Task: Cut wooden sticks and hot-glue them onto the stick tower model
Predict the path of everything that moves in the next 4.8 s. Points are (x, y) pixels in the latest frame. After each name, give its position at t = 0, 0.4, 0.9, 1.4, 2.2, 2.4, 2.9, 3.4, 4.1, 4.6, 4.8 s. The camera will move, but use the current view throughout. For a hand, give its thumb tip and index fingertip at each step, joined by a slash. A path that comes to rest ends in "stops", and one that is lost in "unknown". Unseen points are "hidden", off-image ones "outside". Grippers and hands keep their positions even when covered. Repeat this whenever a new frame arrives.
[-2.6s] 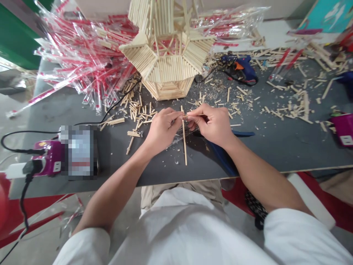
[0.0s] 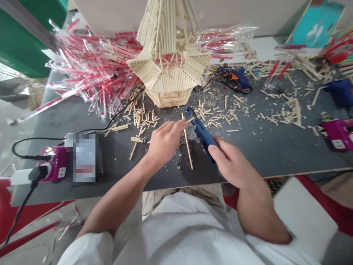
blue-handled cutter: (203, 135) (199, 136) (196, 135) (196, 136) (198, 135) (197, 135) (196, 134) (196, 134) (195, 134) (206, 143) (209, 146)
left hand: (185, 129)/(186, 122) (185, 129)/(185, 126) (183, 131)/(185, 126) (183, 130)/(184, 125) (183, 130)/(185, 126) (183, 131)/(185, 126) (184, 129)/(184, 126) (181, 130)/(183, 125) (183, 129)/(184, 127) (194, 137)/(194, 137) (196, 138)/(196, 141)
right hand: (209, 144)/(204, 147) (203, 150)/(197, 142) (201, 151)/(197, 140) (198, 153)/(199, 140) (202, 150)/(196, 145) (201, 150)/(196, 139) (201, 149)/(196, 144) (199, 146)/(202, 154) (200, 146)/(201, 153) (210, 157)/(213, 164) (211, 157)/(214, 166)

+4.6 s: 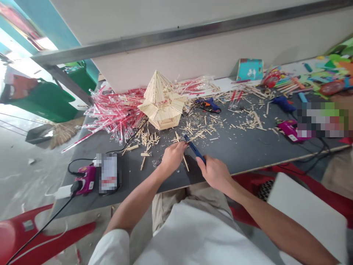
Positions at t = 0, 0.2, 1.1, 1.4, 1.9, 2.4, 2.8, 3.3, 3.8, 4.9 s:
blue hot glue gun: (210, 105) (210, 105) (210, 105) (210, 105) (210, 105) (209, 104) (208, 104) (207, 103) (214, 68) (191, 75)
short wooden stick piece: hidden hidden (230, 149) (227, 151) (212, 129) (173, 99) (161, 98) (150, 95) stops
left hand: (185, 146)/(186, 147) (186, 147)/(188, 149) (182, 142)/(182, 140) (174, 138)/(176, 137) (188, 137)/(189, 129) (179, 113)/(177, 91) (169, 111)/(162, 91) (156, 108)/(147, 90) (159, 105)/(149, 88) (160, 107)/(153, 89)
right hand: (198, 158)/(204, 165) (199, 158)/(205, 166) (197, 161)/(203, 145) (230, 154)/(227, 148) (214, 132)/(215, 131) (172, 98)/(177, 102) (180, 98)/(185, 97) (201, 107)/(211, 107) (203, 82)/(215, 74) (191, 86)/(190, 76)

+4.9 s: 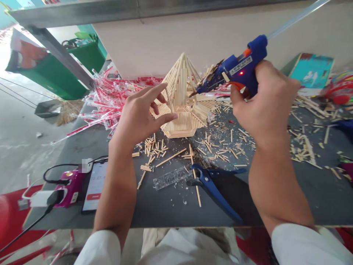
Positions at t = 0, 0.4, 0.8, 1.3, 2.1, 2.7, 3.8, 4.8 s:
blue hot glue gun: (238, 71) (233, 72) (233, 72) (234, 70) (234, 67) (239, 62) (246, 112) (255, 119)
short wooden stick piece: (169, 99) (170, 100) (170, 100) (171, 100) (173, 100) (172, 99) (175, 100) (185, 113)
left hand: (178, 118)/(171, 86) (177, 117)/(171, 87) (178, 117)/(171, 87) (177, 117)/(171, 86) (178, 118)/(174, 85) (178, 116)/(173, 86) (178, 111)/(177, 112) (189, 124)/(185, 133)
right hand: (234, 89)/(236, 73) (231, 91)/(232, 76) (229, 90)/(234, 75) (229, 86)/(235, 78) (228, 82)/(234, 74) (231, 78)/(237, 67) (234, 110)/(257, 110) (190, 128)/(183, 102)

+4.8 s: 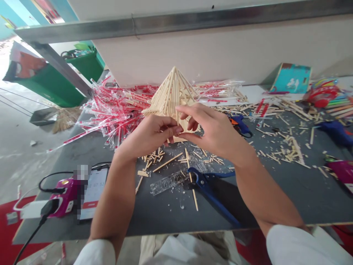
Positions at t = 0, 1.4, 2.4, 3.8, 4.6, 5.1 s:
short wooden stick piece: (177, 120) (179, 118) (179, 99) stops
left hand: (182, 129)/(179, 138) (181, 129)/(180, 134) (163, 105)/(166, 96) (173, 115)/(178, 97) (170, 117)/(182, 100) (176, 127)/(176, 127)
right hand: (183, 133)/(175, 110) (180, 134)/(179, 109) (182, 112)/(178, 87) (184, 112)/(176, 87) (183, 111)/(176, 87) (191, 112)/(185, 88)

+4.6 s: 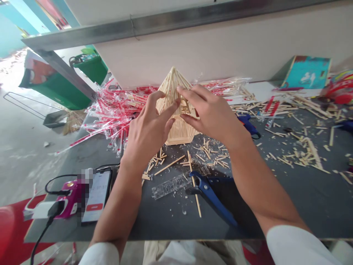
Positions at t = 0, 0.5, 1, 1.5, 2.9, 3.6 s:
left hand: (169, 121)/(182, 102) (175, 131)/(176, 130) (159, 145)/(161, 149) (150, 149)/(156, 154) (174, 155)/(177, 161) (184, 149)/(181, 147)
right hand: (183, 113)/(175, 89) (191, 115)/(184, 90) (220, 128)/(222, 129) (232, 140)/(233, 139) (245, 134)/(248, 130) (247, 134)/(247, 130)

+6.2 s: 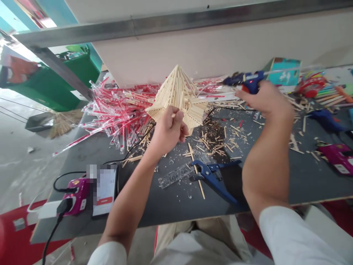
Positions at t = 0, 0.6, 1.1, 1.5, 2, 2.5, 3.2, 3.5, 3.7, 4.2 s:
blue hot glue gun: (248, 80) (246, 115) stops
long wooden stick: (180, 108) (190, 104) (187, 105) (187, 108) (187, 111) (186, 106) stops
left hand: (183, 112)/(181, 118) (192, 110)/(197, 120) (189, 111)/(196, 113) (188, 110)/(195, 115) (188, 110)/(194, 115) (187, 109)/(194, 111) (186, 109)/(193, 112) (186, 109)/(192, 112) (186, 109)/(193, 112) (187, 109)/(195, 110)
right hand: (236, 94)/(246, 94) (216, 85)/(211, 83) (183, 88)/(188, 84) (182, 93)/(191, 82) (184, 94)/(192, 82) (182, 91)/(189, 82) stops

